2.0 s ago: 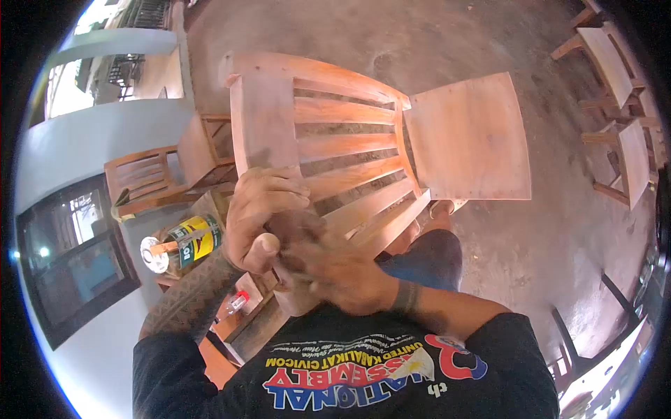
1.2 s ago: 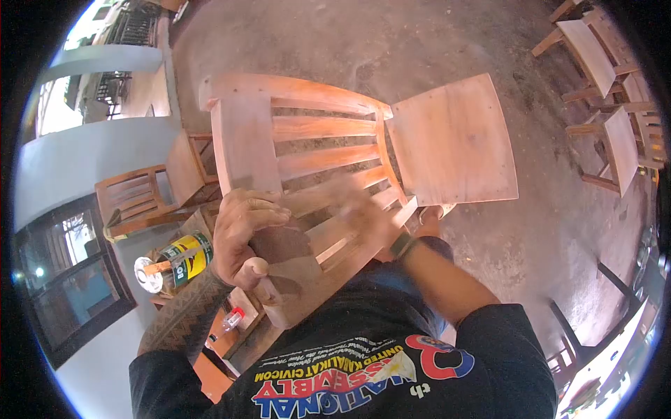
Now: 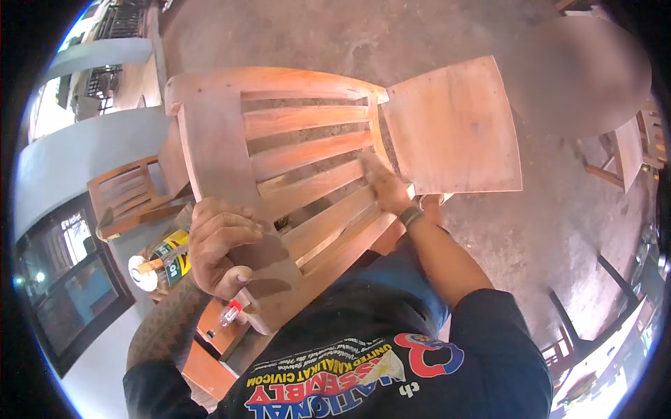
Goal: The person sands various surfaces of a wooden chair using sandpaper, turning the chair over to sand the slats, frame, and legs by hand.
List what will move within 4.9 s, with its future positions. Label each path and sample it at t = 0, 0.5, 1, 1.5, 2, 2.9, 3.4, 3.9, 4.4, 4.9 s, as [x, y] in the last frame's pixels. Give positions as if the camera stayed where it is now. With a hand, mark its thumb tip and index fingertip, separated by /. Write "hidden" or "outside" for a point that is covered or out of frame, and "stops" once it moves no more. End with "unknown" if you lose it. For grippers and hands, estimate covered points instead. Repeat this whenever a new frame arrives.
wooden slat-back chair: [356, 153] [346, 158] [339, 167] [343, 156] [331, 158] [321, 162] [339, 153] [343, 158] [338, 169] [338, 175]
folded piece of sandpaper: [368, 168] [328, 219] [374, 175] [369, 185] [370, 163] [337, 169] [320, 180] [347, 141] [322, 152] [278, 189]
left hand: [251, 279]/[252, 237] [248, 278]/[252, 237] [255, 285]/[255, 246] [257, 271]/[255, 243] [251, 269]/[250, 242] [249, 267]/[247, 245] [254, 267]/[253, 244] [260, 267]/[260, 246] [265, 269]/[262, 252] [241, 294]/[236, 215]
right hand: [373, 180]/[368, 156] [329, 238]/[315, 222] [375, 198]/[365, 190] [366, 192]/[362, 187] [376, 166]/[371, 153] [331, 182]/[326, 172] [335, 187]/[319, 173] [332, 153]/[343, 133] [320, 179]/[325, 136] [282, 228]/[282, 159]

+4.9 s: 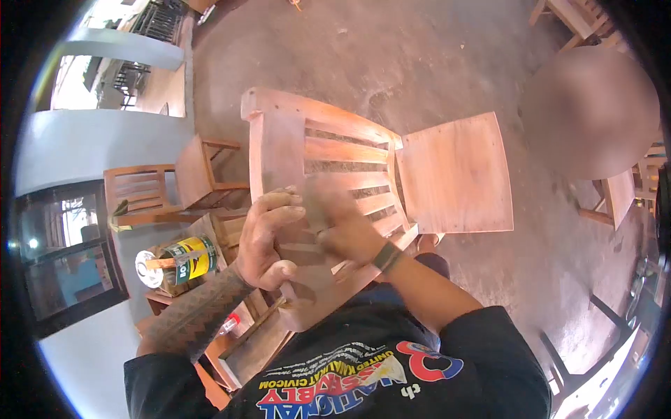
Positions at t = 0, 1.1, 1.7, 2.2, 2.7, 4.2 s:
wooden slat-back chair: [380, 191] [377, 184] [384, 173] [385, 169] [379, 168] [383, 175]
folded piece of sandpaper: [316, 205] [349, 184] [349, 184] [335, 177] [304, 201] [382, 156]
left hand: [293, 271]/[297, 211] [297, 260]/[303, 213] [301, 259]/[301, 219] [301, 259]/[300, 223] [300, 260]/[302, 224] [305, 249]/[302, 220]
right hand: [315, 237]/[321, 182] [339, 196]/[336, 175] [346, 193]/[341, 182] [332, 205]/[322, 171] [303, 232]/[292, 212] [356, 167]/[371, 142]

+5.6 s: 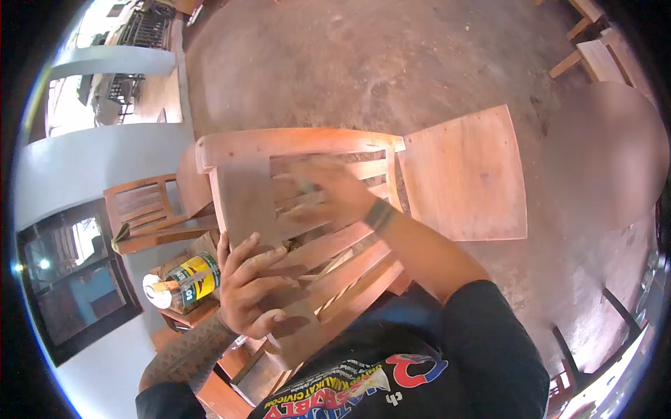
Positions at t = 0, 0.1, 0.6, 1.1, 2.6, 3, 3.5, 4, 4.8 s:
wooden slat-back chair: [369, 205] [366, 205] [362, 213] [359, 228] [383, 183] [385, 177] [379, 178] [380, 175] [388, 177]
folded piece of sandpaper: [304, 181] [365, 172] [300, 186] [222, 157] [395, 140] [395, 139] [405, 140] [389, 137] [396, 204]
left hand: [285, 315]/[284, 282] [286, 315]/[284, 283] [286, 313]/[288, 285] [292, 313]/[294, 289] [293, 316]/[286, 291] [289, 308]/[280, 289] [291, 318]/[281, 297] [301, 323]/[289, 301] [308, 328]/[295, 306]
right hand: [307, 208]/[301, 164] [348, 190]/[345, 160] [312, 199]/[289, 177] [224, 177]/[212, 136] [377, 147]/[381, 134] [379, 148]/[387, 134] [403, 144]/[406, 137] [391, 138]/[389, 135] [391, 204]/[393, 186]

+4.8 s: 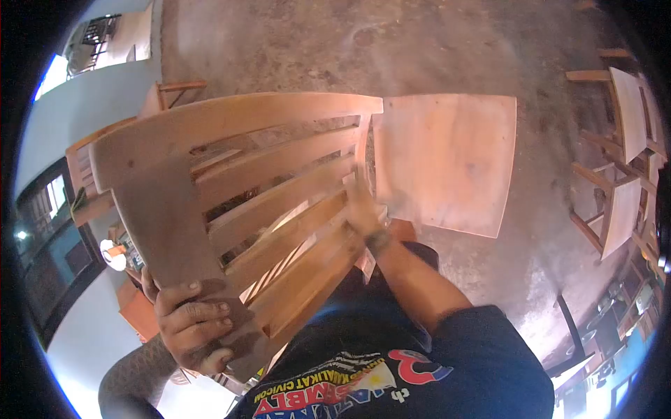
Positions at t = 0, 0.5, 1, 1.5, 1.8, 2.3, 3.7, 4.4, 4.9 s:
wooden slat-back chair: [338, 176] [335, 192] [333, 214] [318, 263] [264, 334] [272, 405] [174, 258] [139, 286] [106, 267]
folded piece of sandpaper: [353, 183] [349, 167] [373, 231] [362, 232] [342, 275] [373, 322] [308, 278] [74, 181] [41, 150]
left hand: [231, 354]/[220, 327] [225, 342]/[216, 315] [217, 326]/[210, 300] [212, 327]/[209, 304] [212, 344]/[208, 328] [249, 399]/[247, 387] unknown
right hand: [348, 183]/[354, 161] [342, 164]/[352, 145] [352, 245]/[368, 219] [348, 243]/[363, 217] [333, 292]/[342, 260] [371, 330]/[376, 314] [300, 294]/[314, 260] [103, 195]/[55, 194] [58, 187]/[46, 151]

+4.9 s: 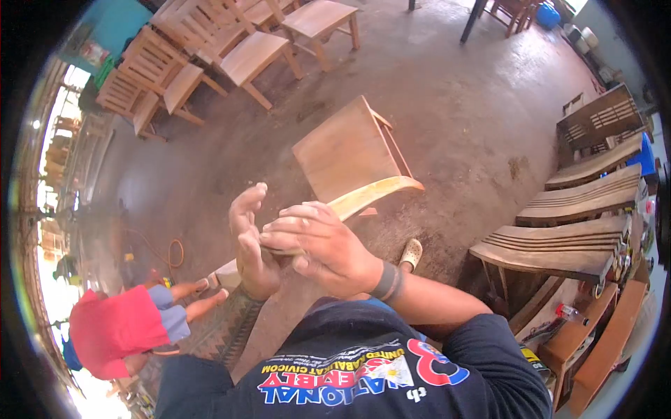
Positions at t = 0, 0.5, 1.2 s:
wooden slat-back chair: [330, 194] [362, 194] [374, 195]
folded piece of sandpaper: [281, 247] [286, 234] [352, 202]
left hand: [252, 237]/[272, 195] [250, 236]/[267, 195] [292, 234]/[300, 214]
right hand: [307, 251]/[282, 230] [318, 231]/[298, 216] [345, 223]/[348, 196]

